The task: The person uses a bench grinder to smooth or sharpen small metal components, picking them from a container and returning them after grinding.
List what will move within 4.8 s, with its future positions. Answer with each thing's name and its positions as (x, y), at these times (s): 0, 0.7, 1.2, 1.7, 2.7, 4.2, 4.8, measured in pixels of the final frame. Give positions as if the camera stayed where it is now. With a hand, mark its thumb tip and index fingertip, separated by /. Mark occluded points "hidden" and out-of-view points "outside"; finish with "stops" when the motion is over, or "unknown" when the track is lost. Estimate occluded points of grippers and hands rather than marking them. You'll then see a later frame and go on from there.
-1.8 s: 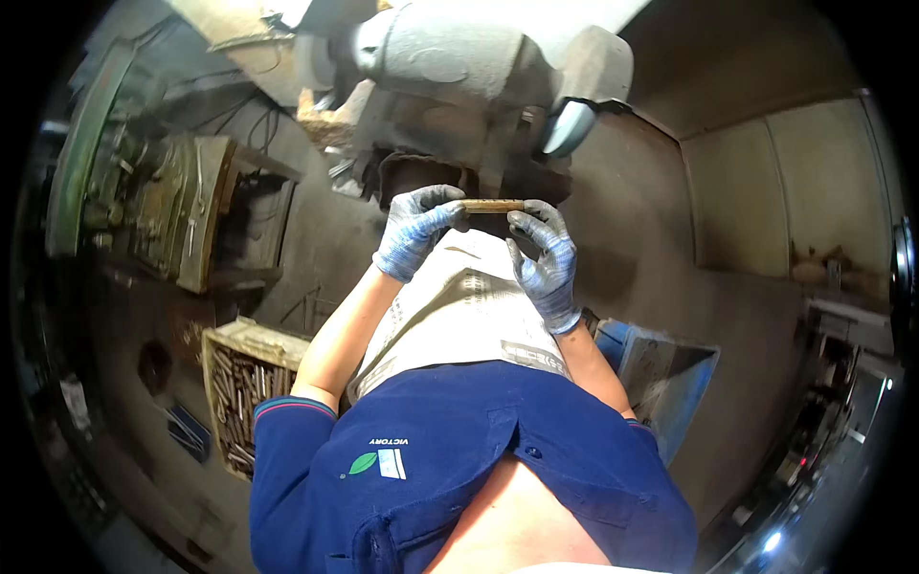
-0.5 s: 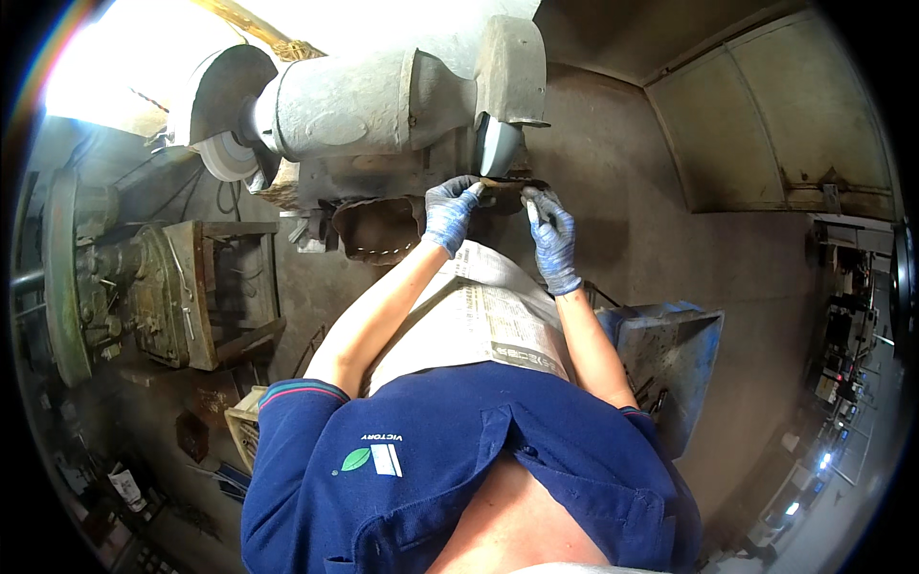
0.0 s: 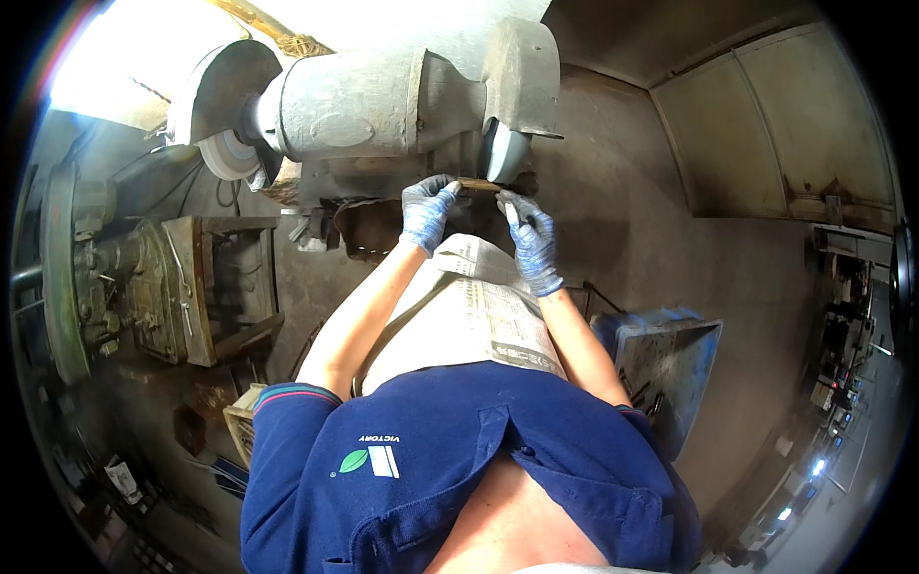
perforated metal tube: (478, 185) (490, 187) (475, 209) (494, 225) (509, 189) (474, 183) (500, 245)
left hand: (458, 185)/(463, 184) (467, 182)/(471, 184) (443, 211)/(446, 205) (459, 219)/(463, 220) (487, 191)/(490, 186) (453, 179)/(455, 179) (467, 249)/(472, 229)
right hand: (508, 206)/(502, 195) (518, 202)/(510, 202) (503, 248)/(501, 221) (508, 289)/(517, 247) (537, 211)/(534, 200) (504, 200)/(497, 193) (515, 311)/(527, 265)

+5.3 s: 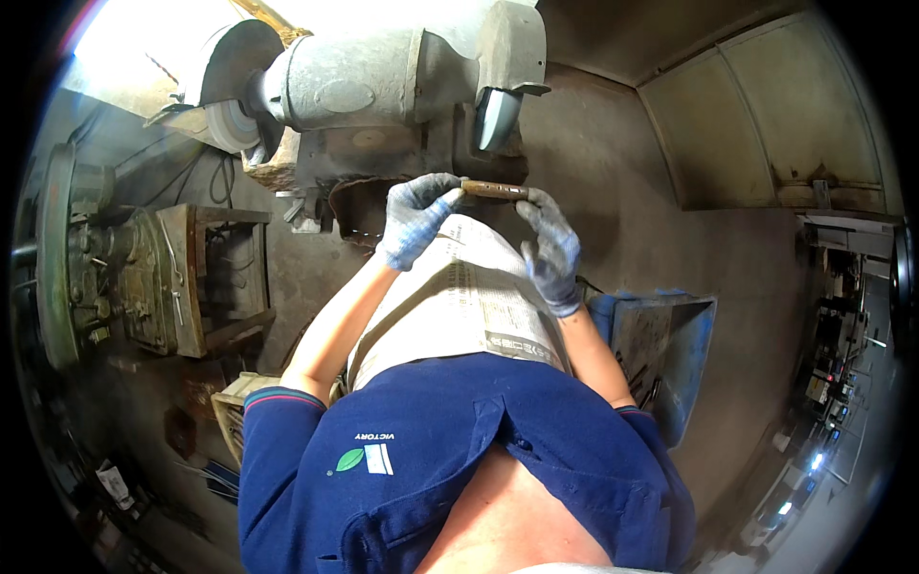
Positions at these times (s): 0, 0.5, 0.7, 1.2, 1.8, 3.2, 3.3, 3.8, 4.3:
perforated metal tube: (494, 189) (501, 161) (488, 162) (465, 159) (508, 219) hidden hidden hidden hidden
left hand: (458, 192)/(462, 185) (479, 158)/(483, 158) (464, 159)/(467, 159) (438, 163)/(441, 161) (470, 214)/(477, 199) (248, 416)/(242, 418) (250, 416)/(245, 417) (231, 421)/(226, 417) (260, 425)/(255, 422)
right hand: (515, 240)/(520, 205) (525, 181)/(522, 172) (511, 181)/(508, 173) (496, 181)/(488, 169) (505, 289)/(531, 243) (507, 237)/(501, 225) (508, 241)/(502, 230) (514, 250)/(511, 242) (459, 263)/(449, 252)

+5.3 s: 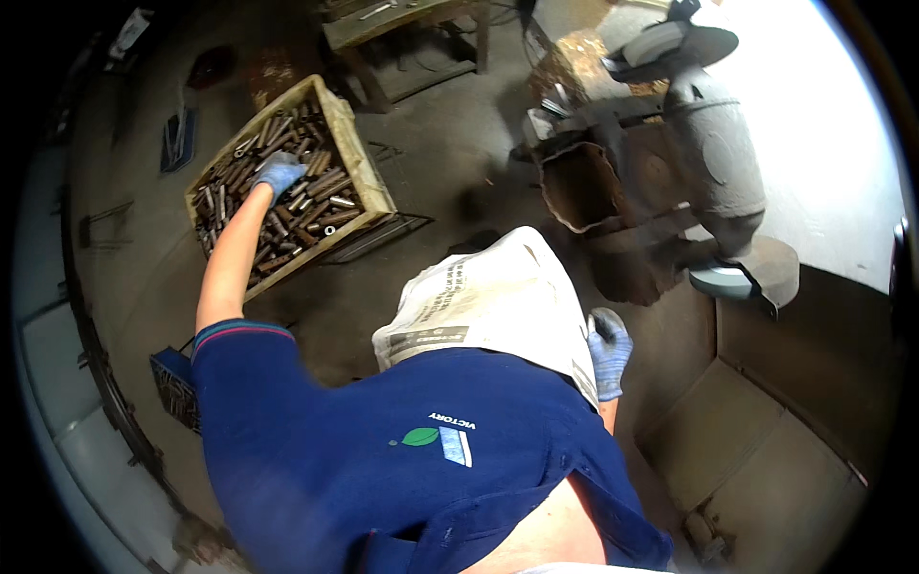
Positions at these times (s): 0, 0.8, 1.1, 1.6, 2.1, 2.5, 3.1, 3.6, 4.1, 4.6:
perforated metal tube: hidden (524, 174) (637, 273) (659, 302) (666, 293) (677, 281) (678, 287) (671, 266) (673, 267) (662, 268)
left hand: (306, 169)/(294, 168) (486, 168)/(503, 154) (617, 259)/(627, 250) (645, 280)/(652, 275) (658, 270)/(663, 268) (670, 266)/(673, 263) (675, 269)/(676, 272) (668, 251)/(669, 254) (671, 251)/(671, 253) (655, 244)/(655, 244)
right hand: (591, 321)/(596, 314) (600, 309)/(612, 281) (618, 304)/(645, 296) (640, 323)/(662, 323) (653, 320)/(664, 314) (663, 312)/(672, 304) (671, 316)/(676, 307) (667, 297)/(667, 288) (670, 299)/(668, 289) (664, 306)/(662, 292)

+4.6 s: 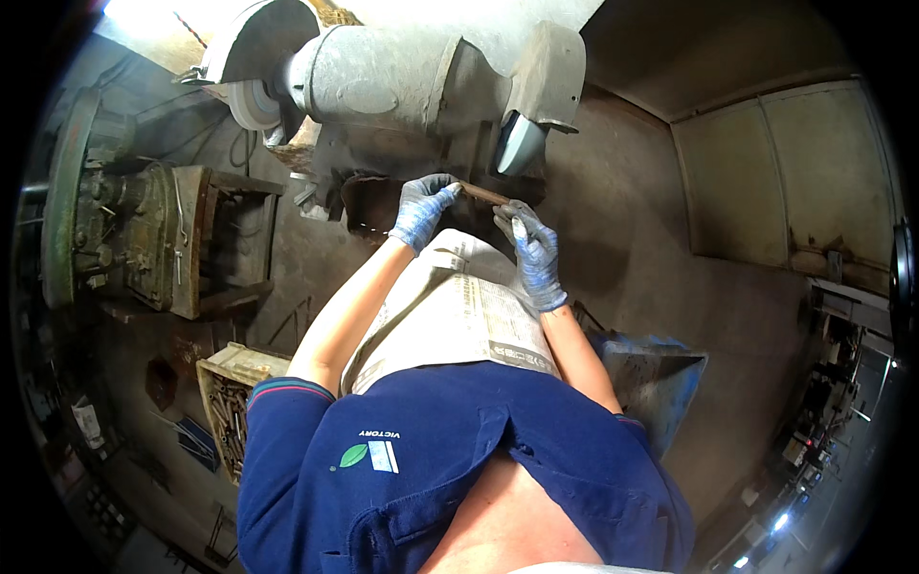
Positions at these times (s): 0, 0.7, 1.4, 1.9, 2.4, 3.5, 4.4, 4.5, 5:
perforated metal tube: (482, 194) (495, 210) (495, 217) (510, 206) (512, 187) (510, 183) (487, 193) (492, 216) (510, 271)
left hand: (457, 185)/(460, 183) (468, 194)/(469, 201) (473, 197)/(472, 206) (481, 204)/(482, 199) (490, 181)/(493, 181) (488, 175)/(490, 177) (457, 191)/(463, 187) (459, 214)/(465, 206) (472, 257)/(479, 250)
right hand: (516, 220)/(504, 210) (509, 248)/(520, 218) (497, 259)/(514, 222) (538, 231)/(534, 220) (544, 210)/(539, 198) (543, 200)/(530, 197) (512, 228)/(511, 209) (508, 263)/(518, 234) (507, 340)/(529, 301)

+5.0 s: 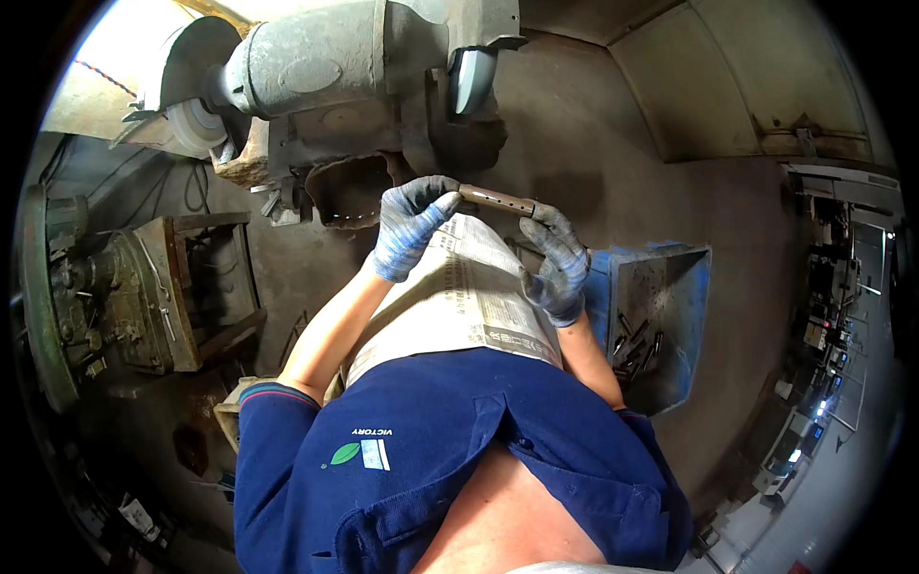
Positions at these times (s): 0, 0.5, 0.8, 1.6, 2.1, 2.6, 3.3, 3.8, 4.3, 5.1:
perforated metal tube: (497, 199) (524, 198) (500, 172) (466, 123) (440, 122) (549, 183) hidden hidden hidden hidden
left hand: (455, 199)/(459, 191) (478, 202)/(482, 188) (463, 175)/(466, 171) (441, 118)/(447, 120) (412, 126)/(416, 127) (500, 177)/(504, 168) (354, 230)/(358, 226) (263, 433)/(260, 432) (267, 415)/(266, 417) (402, 213)/(403, 189)
right hand: (516, 267)/(526, 222) (552, 253)/(550, 215) (531, 208)/(530, 183) (502, 133)/(490, 130) (475, 139)/(467, 128) (564, 255)/(582, 207) (617, 241)/(617, 227) (523, 202)/(518, 188) (526, 212)/(523, 204) (457, 231)/(457, 198)

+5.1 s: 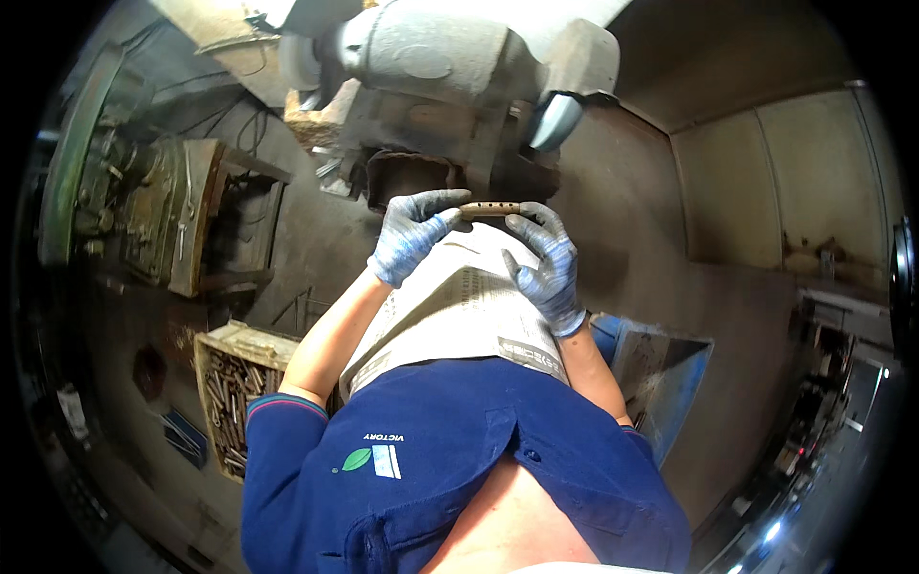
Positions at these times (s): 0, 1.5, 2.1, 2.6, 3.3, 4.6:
perforated metal tube: (488, 210) (538, 172) (537, 165) (510, 156) (516, 156) (539, 183)
left hand: (461, 215)/(468, 195) (515, 169)/(518, 166) (517, 161)/(520, 159) (488, 153)/(491, 151) (494, 148)/(497, 150) (507, 171)/(506, 175)
right hand: (504, 248)/(515, 218) (553, 196)/(556, 186) (560, 186)/(556, 180) (538, 177)/(533, 171) (546, 174)/(533, 171) (550, 236)/(562, 202)

